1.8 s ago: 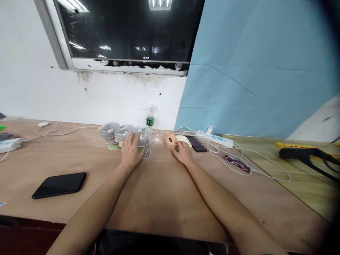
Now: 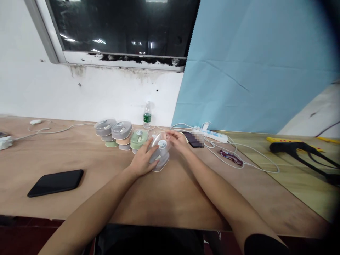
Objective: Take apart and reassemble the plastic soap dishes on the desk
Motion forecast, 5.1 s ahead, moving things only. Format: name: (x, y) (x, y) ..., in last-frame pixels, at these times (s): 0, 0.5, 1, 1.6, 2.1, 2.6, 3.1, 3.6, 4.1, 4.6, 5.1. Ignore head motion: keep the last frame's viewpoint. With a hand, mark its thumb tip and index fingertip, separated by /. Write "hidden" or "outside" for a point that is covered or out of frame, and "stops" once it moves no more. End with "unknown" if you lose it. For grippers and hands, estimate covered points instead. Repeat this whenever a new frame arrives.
gray soap dish body: (161, 159) (161, 158) (160, 158) (159, 154) (159, 150) (177, 130) (168, 134) stops
clear plastic lid: (158, 144) (155, 134) stops
cream soap dish base: hidden hidden hidden (162, 164) (162, 164) (159, 161) (160, 161) (160, 161) (160, 160) (160, 161) (160, 156)
left hand: (158, 160)/(159, 146) (161, 170)/(162, 157) (161, 172)/(161, 156) (160, 167)/(159, 152) (156, 159)/(157, 150) (158, 161)/(158, 150) (160, 163)/(160, 155) (160, 165)/(161, 156) (160, 167)/(161, 157) (160, 168)/(161, 157) (160, 169)/(160, 155)
right hand: (168, 136)/(166, 133) (160, 137)/(156, 135) (161, 140)/(156, 136) (164, 138)/(161, 135) (167, 145)/(163, 139) (178, 139)/(179, 135) (173, 138)/(175, 134) (174, 140)/(174, 136) (172, 139)/(174, 133) (173, 139)/(171, 136) (174, 139)/(175, 131)

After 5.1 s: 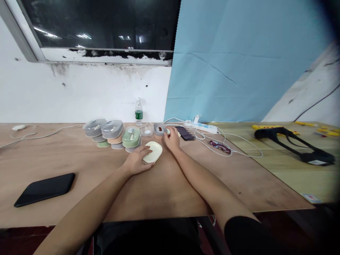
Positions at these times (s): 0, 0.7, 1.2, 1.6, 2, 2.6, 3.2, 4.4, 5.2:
cream soap dish base: (152, 152) (180, 119) (174, 128) (173, 130) stops
green soap dish body: (132, 137) (132, 137) (132, 137) (131, 136) (132, 136) (133, 137) (134, 138) (146, 147) (144, 145)
clear plastic lid: (132, 133) (132, 133) (132, 133) (131, 131) (131, 131) (132, 132) (134, 133) (146, 142) (144, 142)
left hand: (153, 164)/(153, 150) (144, 150)/(142, 140) (139, 146)/(138, 140) (136, 144)/(134, 137) (136, 144)/(133, 136) (136, 145)/(133, 136) (137, 145)/(129, 134) (147, 155)/(142, 142) (145, 151)/(139, 139)
right hand: (166, 134)/(166, 126) (179, 128)/(178, 128) (177, 129)/(174, 130) (176, 129)/(175, 131) (175, 132)/(176, 132) unknown

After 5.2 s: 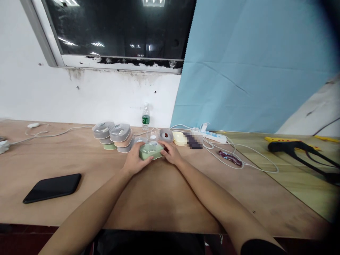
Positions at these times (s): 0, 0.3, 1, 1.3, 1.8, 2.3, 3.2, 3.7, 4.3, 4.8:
green soap dish body: (151, 151) (152, 155) (152, 156) (153, 156) (155, 157) (156, 160) (157, 159) (155, 155) (155, 154) (158, 152)
clear plastic lid: (151, 147) (152, 145) (151, 142) (155, 142) (156, 132) (152, 133) stops
left hand: (152, 157)/(146, 144) (153, 159)/(146, 144) (153, 159)/(141, 138) (155, 161)/(144, 139) (156, 163)/(149, 141) (158, 165)/(155, 147) (157, 164)/(155, 150) (152, 154)/(149, 150) (153, 156)/(149, 149) (158, 165)/(151, 145)
right hand: (161, 151)/(158, 142) (162, 149)/(158, 142) (164, 145)/(161, 141) (166, 141)/(165, 139) (164, 132)/(164, 130) (153, 133)/(156, 135) (171, 157)/(166, 152) (164, 162)/(163, 151) (164, 161)/(165, 152) (168, 157)/(168, 151)

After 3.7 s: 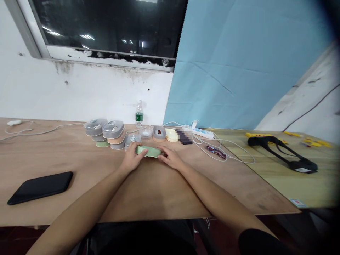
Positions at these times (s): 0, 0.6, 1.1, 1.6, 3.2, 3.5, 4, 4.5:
green soap dish body: (149, 151) (149, 150) (152, 148) (152, 151) (164, 126) (160, 129) stops
left hand: (145, 150)/(142, 146) (147, 152)/(143, 145) (152, 160)/(144, 141) (152, 162)/(146, 141) (152, 164)/(148, 142) (153, 164)/(148, 142) (153, 164)/(148, 143) (147, 153)/(143, 141)
right hand: (158, 157)/(156, 147) (157, 156)/(158, 148) (161, 152)/(161, 147) (164, 155)/(158, 146) (171, 126)/(171, 128) (168, 128)/(168, 127) (163, 127)/(165, 128) (165, 150)/(160, 144)

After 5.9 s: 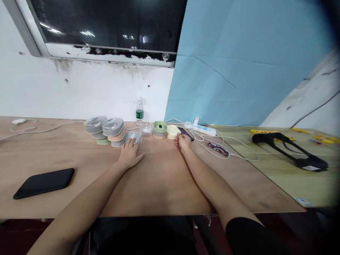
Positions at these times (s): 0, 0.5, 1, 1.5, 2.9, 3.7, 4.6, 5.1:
gray soap dish body: (133, 139) (134, 140) (147, 149) (149, 154) (139, 154) (147, 150) (141, 140) (139, 135)
clear plastic lid: (133, 135) (134, 136) (147, 145) (149, 149) (141, 131) (141, 128) stops
cream soap dish base: hidden hidden hidden hidden hidden hidden (145, 145) (173, 127)
left hand: (144, 154)/(141, 144) (144, 152)/(140, 141) (152, 161)/(152, 148) (149, 163)/(151, 148) (129, 135)/(139, 137) (148, 155)/(144, 145) (140, 141)/(141, 143) (137, 140)/(138, 137)
right hand: (177, 133)/(178, 137) (175, 135)/(175, 136) (170, 138)/(169, 139) (161, 149)/(154, 140) (135, 147)/(132, 146) (145, 128)/(145, 128) (154, 143)/(156, 141) (178, 132)/(182, 128)

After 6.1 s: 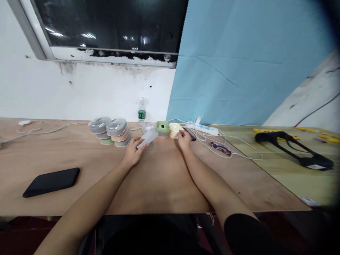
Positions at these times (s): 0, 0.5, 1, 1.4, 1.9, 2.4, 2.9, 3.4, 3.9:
gray soap dish body: (147, 138) (144, 135) (147, 127) (168, 117) (161, 124) (161, 126) (161, 126) (161, 126) (162, 123)
gray soap dish with clear lid: (116, 127) (116, 127) (116, 127) (116, 127) (118, 127) (119, 128) (120, 128) (135, 132) (147, 143)
left hand: (145, 144)/(145, 141) (139, 140)/(144, 140) (141, 142)/(144, 137) (126, 133)/(118, 124) (124, 135)/(116, 125) (126, 134)/(115, 127) (126, 135)/(117, 127) (138, 142)/(133, 132) (147, 153)/(147, 141)
right hand: (179, 133)/(179, 131) (166, 137)/(166, 132) (154, 144)/(149, 141) (170, 130)/(168, 125) (168, 131)/(164, 125) (166, 132)/(164, 125) (165, 133)/(164, 125) (165, 129)/(165, 122) (163, 129)/(161, 127)

